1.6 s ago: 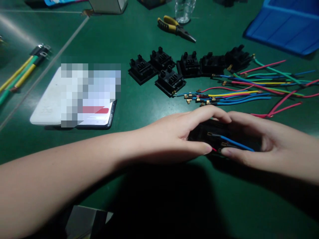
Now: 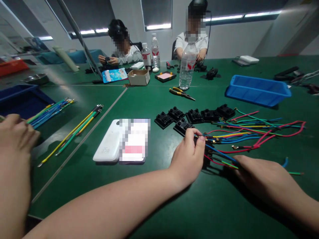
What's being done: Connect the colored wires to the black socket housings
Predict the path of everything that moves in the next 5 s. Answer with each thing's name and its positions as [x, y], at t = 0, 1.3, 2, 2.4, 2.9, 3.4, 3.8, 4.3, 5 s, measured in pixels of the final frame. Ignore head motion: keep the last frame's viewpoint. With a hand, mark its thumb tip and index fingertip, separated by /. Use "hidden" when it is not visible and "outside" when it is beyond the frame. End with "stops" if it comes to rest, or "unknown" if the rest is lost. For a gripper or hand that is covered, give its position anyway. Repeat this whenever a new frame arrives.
black socket housing with colored wires attached: [203, 147] [205, 103] stops
bunch of colored wires with terminals: [244, 135] [244, 135] [251, 133] [245, 135] [240, 137] [239, 134] [238, 132] [239, 134] [238, 136]
left hand: [202, 137]/[202, 139] [209, 156]/[211, 160] [212, 159]/[211, 163] [212, 161]/[211, 164] stops
right hand: [236, 168]/[235, 170] [225, 103]/[224, 97] [225, 129]/[219, 122] [230, 155]/[222, 119] [266, 151]/[244, 118] [244, 145]/[232, 119] [239, 135]/[231, 127] [249, 120]/[247, 123] [242, 148]/[233, 131]

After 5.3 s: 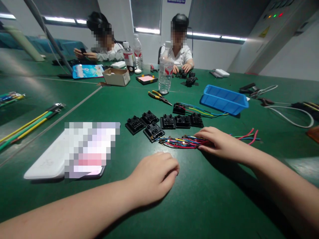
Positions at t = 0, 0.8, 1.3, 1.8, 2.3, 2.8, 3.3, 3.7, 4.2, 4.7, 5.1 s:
black socket housing: [154, 132] [154, 132] [154, 132] [153, 130] [154, 133] [182, 145] [189, 151] [183, 171] [182, 173] stops
bunch of colored wires with terminals: [202, 141] [207, 140] [208, 139] [209, 139] stops
left hand: [175, 172]/[176, 177] [163, 151]/[167, 143] [157, 148]/[160, 134] [158, 147]/[156, 129] [157, 140]/[155, 124] [178, 183]/[195, 165] [176, 176]/[193, 168] [184, 182]/[183, 164] [185, 186]/[181, 166] stops
right hand: [200, 146]/[194, 140] [193, 144]/[186, 140] [192, 146]/[188, 137] [194, 145]/[189, 139] [193, 145]/[188, 139] [187, 167]/[187, 145] [187, 160]/[187, 145] [186, 183]/[181, 163] [187, 184]/[181, 167] [188, 186]/[184, 168] [188, 185]/[184, 167]

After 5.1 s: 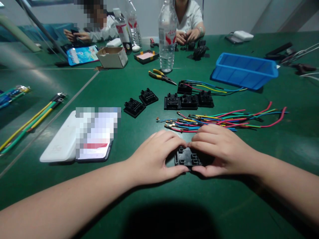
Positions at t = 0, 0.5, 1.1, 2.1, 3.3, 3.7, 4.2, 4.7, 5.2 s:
black socket housing: [187, 157] [189, 160] [189, 159] [190, 161] [190, 161] [190, 161] [190, 161] [192, 162] [185, 144]
bunch of colored wires with terminals: [222, 120] [222, 120] [224, 117] [225, 120] [226, 119] [227, 119] [230, 118] [225, 121] [225, 121]
left hand: [188, 170]/[187, 150] [180, 150]/[180, 152] [189, 167]/[185, 153] [154, 131]/[165, 120] [172, 131]/[168, 131] [168, 127]/[166, 127] [176, 138]/[175, 134] [190, 161]/[178, 128] [180, 152]/[181, 136]
right hand: [193, 167]/[189, 150] [199, 134]/[196, 132] [195, 136]/[188, 129] [192, 140]/[184, 130] [192, 137]/[184, 129] [194, 136]/[194, 136] [197, 136]/[195, 129] [198, 137]/[192, 136] [199, 141]/[194, 136]

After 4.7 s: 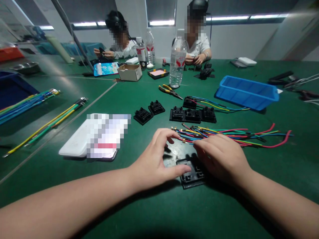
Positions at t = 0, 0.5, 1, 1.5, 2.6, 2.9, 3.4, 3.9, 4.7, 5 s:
black socket housing: [192, 172] [187, 154] [185, 153] stops
blue wire with brass terminal: [192, 143] [195, 144] [191, 152] [189, 154] [190, 155] [190, 156] [189, 156] stops
left hand: [190, 170]/[182, 138] [182, 162]/[183, 147] [180, 155]/[180, 152] [179, 153]/[180, 154] [179, 153]/[181, 154] [178, 155]/[181, 154] [177, 156]/[182, 155] [172, 153]/[180, 156] [165, 146]/[173, 155] [163, 149]/[169, 157]
right hand: [199, 149]/[194, 147] [200, 153]/[196, 148] [199, 159]/[194, 156] [197, 161]/[189, 156] [199, 160]/[187, 154] [199, 161]/[189, 157] stops

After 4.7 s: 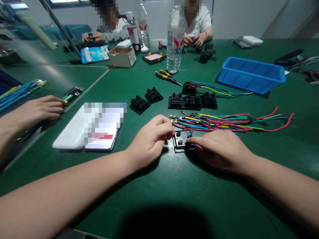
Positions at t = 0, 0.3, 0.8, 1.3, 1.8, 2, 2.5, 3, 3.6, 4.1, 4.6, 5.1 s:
left hand: [163, 134]/[172, 142] [162, 137]/[168, 145] [163, 140]/[166, 147] [164, 139]/[168, 145] [169, 139]/[175, 138] [170, 146]/[179, 145] [170, 145]/[179, 146] [170, 144]/[180, 145] [171, 145]/[180, 145] [173, 148]/[180, 149] [178, 144]/[177, 142] [181, 147]/[182, 145]
right hand: [198, 147]/[187, 142] [197, 148]/[188, 143] [197, 148]/[188, 143] [197, 149]/[188, 144] [198, 148]/[188, 144] [197, 148]/[189, 144] [196, 148]/[188, 144] [197, 148]/[190, 145] [198, 147]/[189, 144] [198, 147]/[188, 143] [196, 147]/[189, 145] [190, 149]/[185, 134]

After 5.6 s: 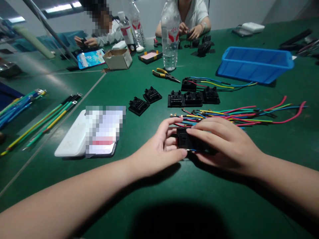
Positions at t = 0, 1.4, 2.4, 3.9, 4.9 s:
left hand: [186, 155]/[183, 123] [186, 162]/[191, 135] [188, 163]/[192, 137] [186, 160]/[192, 135] [190, 156]/[193, 135]
right hand: [197, 149]/[187, 133] [202, 158]/[190, 161] [200, 160]/[192, 163] [199, 156]/[190, 159] [198, 155]/[191, 159]

